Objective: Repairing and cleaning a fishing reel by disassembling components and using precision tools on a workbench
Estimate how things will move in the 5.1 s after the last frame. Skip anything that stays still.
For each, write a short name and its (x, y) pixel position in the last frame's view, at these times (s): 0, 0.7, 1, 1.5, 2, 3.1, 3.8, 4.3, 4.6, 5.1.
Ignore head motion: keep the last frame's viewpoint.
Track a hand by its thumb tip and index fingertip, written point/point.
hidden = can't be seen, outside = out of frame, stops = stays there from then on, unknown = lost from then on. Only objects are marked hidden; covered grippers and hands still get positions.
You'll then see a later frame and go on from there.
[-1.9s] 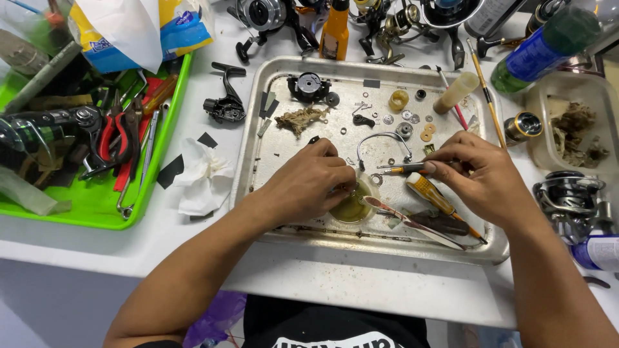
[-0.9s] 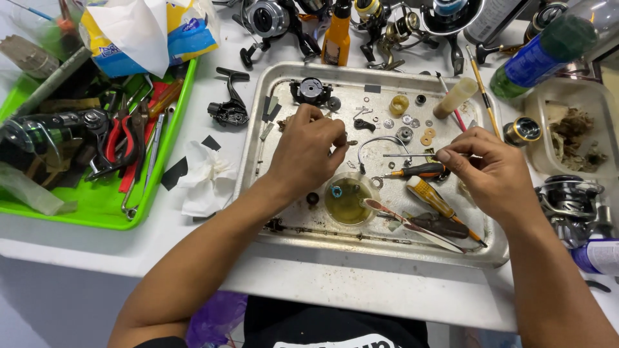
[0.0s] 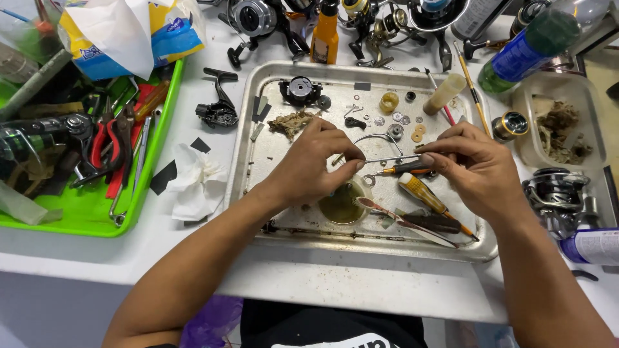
thin metal reel shaft: (392, 159) (296, 51) (127, 19) (277, 54) (388, 80) (392, 123) (386, 145) (426, 124) (366, 127) (357, 138)
crumpled white tissue: (196, 183) (196, 183) (196, 183) (227, 103) (350, 125) (357, 152) (366, 183) (323, 133) (307, 125) (326, 139)
left hand: (363, 165)/(363, 162) (277, 98)/(282, 91) (138, 63)/(154, 60) (161, 71)/(164, 70) (339, 138)/(338, 138) (347, 161)/(354, 154) (360, 175)/(357, 169) (313, 128)/(321, 123) (300, 116)/(283, 105) (315, 136)/(312, 125)
right hand: (424, 161)/(423, 149) (417, 149)/(414, 134) (233, 192)/(215, 156) (247, 118)/(264, 126) (343, 120)/(346, 132) (420, 116)/(410, 96) (376, 153)/(367, 157) (464, 94)/(450, 97) (385, 121)/(380, 109) (376, 144)/(372, 133)

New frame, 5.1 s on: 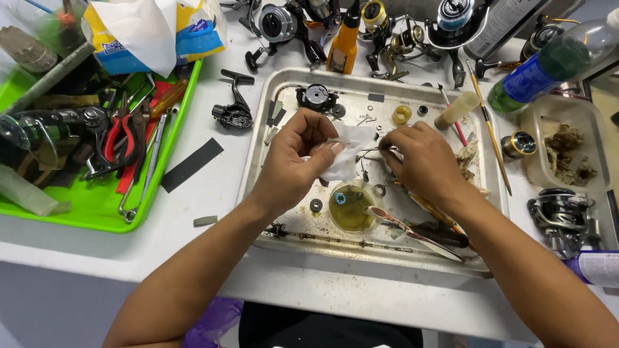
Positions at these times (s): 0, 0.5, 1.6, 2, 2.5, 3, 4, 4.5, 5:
crumpled white tissue: (346, 150) (367, 159) (253, 122) (237, 139) (220, 157) (206, 172) stops
left hand: (334, 146)/(332, 134) (351, 157)/(348, 151) (255, 119)/(266, 90) (240, 146)/(251, 130) (242, 150)/(244, 140) (331, 158)/(328, 156) (370, 197)/(371, 189) (372, 199)/(370, 193) (351, 179)/(348, 183)
right hand: (387, 156)/(384, 145) (371, 162)/(370, 145) (390, 196)/(383, 186) (367, 188)/(360, 192) (371, 191)/(365, 188) (375, 197)/(369, 188) (373, 193)/(375, 200) (375, 194)/(375, 203) (380, 190)/(369, 178)

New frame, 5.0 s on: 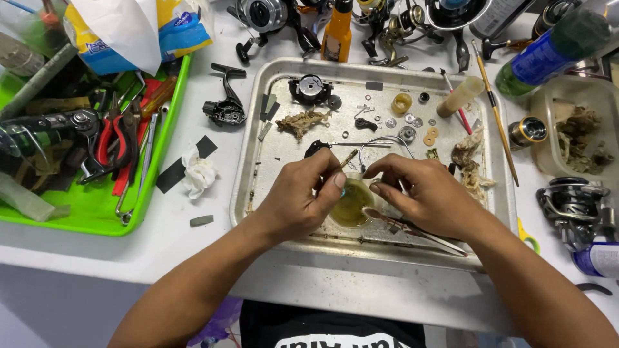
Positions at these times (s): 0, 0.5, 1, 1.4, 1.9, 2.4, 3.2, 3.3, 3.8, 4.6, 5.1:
crumpled white tissue: (198, 173) (198, 173) (198, 173) (274, 155) (409, 122) (479, 196) hidden hidden hidden (482, 208) (482, 208)
yellow-handled screwdriver: (442, 210) (442, 210) (442, 210) (442, 210) (442, 210) (442, 210) (444, 210) (444, 210) (445, 210) (429, 195) (429, 195)
left hand: (343, 179)/(341, 181) (344, 172)/(345, 169) (365, 219)/(364, 209) (346, 217)/(340, 225) (354, 208)/(356, 199) (355, 200)/(359, 187) (350, 199)/(357, 190) (351, 197)/(357, 190) (351, 198)/(357, 190) stops
right hand: (375, 188)/(364, 175) (376, 186)/(360, 158) (247, 149)/(231, 147) (198, 166)/(192, 170) (411, 127)/(397, 118) (470, 206)/(467, 164) (414, 218)/(403, 219) (416, 218)/(404, 218) (422, 208)/(420, 198) (443, 241)/(441, 235) (446, 221)/(436, 211)

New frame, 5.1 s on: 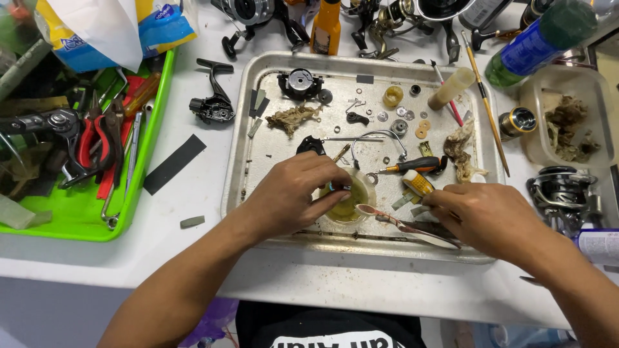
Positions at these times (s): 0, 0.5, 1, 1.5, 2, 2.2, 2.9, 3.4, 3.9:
small metal bearing: (346, 188) (348, 191) (356, 192) (358, 204) (353, 207) hidden hidden hidden hidden
small grey sandpaper piece: (419, 211) (400, 205) (372, 197) (362, 205) (361, 208) (361, 209) (360, 213) (358, 219) (348, 210)
left hand: (345, 196)/(350, 181) (346, 200)/(354, 184) (357, 201)/(359, 187) (362, 211)/(357, 199) (359, 210)/(356, 198) (359, 208)/(358, 199) (365, 213)/(362, 203) (364, 216)/(362, 207) (368, 218)/(364, 209)
right hand: (438, 212)/(428, 202) (432, 220)/(430, 205) (380, 194)/(375, 193) (364, 205)/(365, 202) (359, 212)/(361, 205) (366, 208)/(368, 201) (364, 212)/(368, 195) (359, 220)/(363, 215) (350, 218)/(362, 214)

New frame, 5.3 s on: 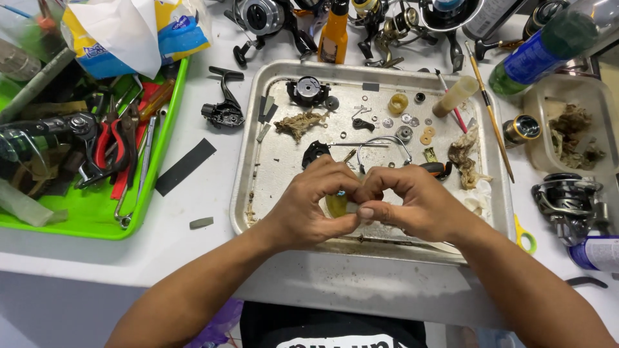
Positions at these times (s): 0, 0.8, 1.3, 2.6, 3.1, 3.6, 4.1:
small grey sandpaper piece: (353, 208) (371, 206) (352, 210) (353, 211) (362, 206) (356, 207) (347, 207)
right hand: (359, 215)/(367, 214) (374, 206)/(373, 205) (359, 213)/(364, 215) (358, 213)/(365, 211) (363, 205)/(364, 211) (361, 208)/(364, 210) (357, 212)/(363, 210)

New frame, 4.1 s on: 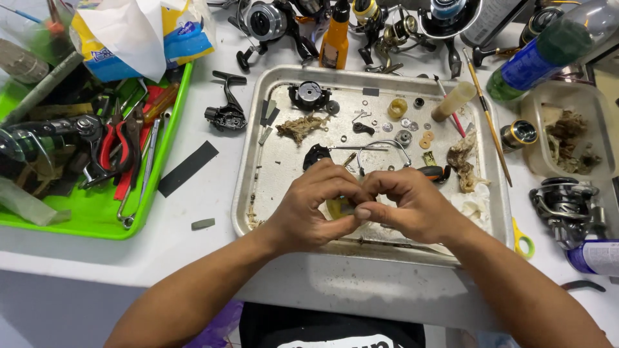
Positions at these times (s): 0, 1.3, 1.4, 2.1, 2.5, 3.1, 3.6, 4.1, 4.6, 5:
small grey sandpaper piece: (348, 209) (360, 212) (356, 220) (357, 211) (359, 211) (363, 210) (358, 215) (361, 213) (364, 210) (358, 204)
left hand: (368, 208)/(365, 205) (362, 213)/(362, 201) (365, 218)/(364, 201) (357, 210)/(362, 197) (357, 207)/(351, 195) (366, 220)/(362, 205) (368, 223)/(366, 208) (367, 224)/(365, 206) (361, 215)/(359, 204) (366, 215)/(365, 202)
right hand: (358, 213)/(363, 212) (369, 214)/(364, 214) (359, 221)/(358, 214) (361, 212)/(351, 210) (375, 201)/(368, 197) (362, 212)/(360, 218) (363, 221)/(362, 218) (362, 217)/(362, 215) (361, 213)/(356, 212) (364, 207)/(359, 207)

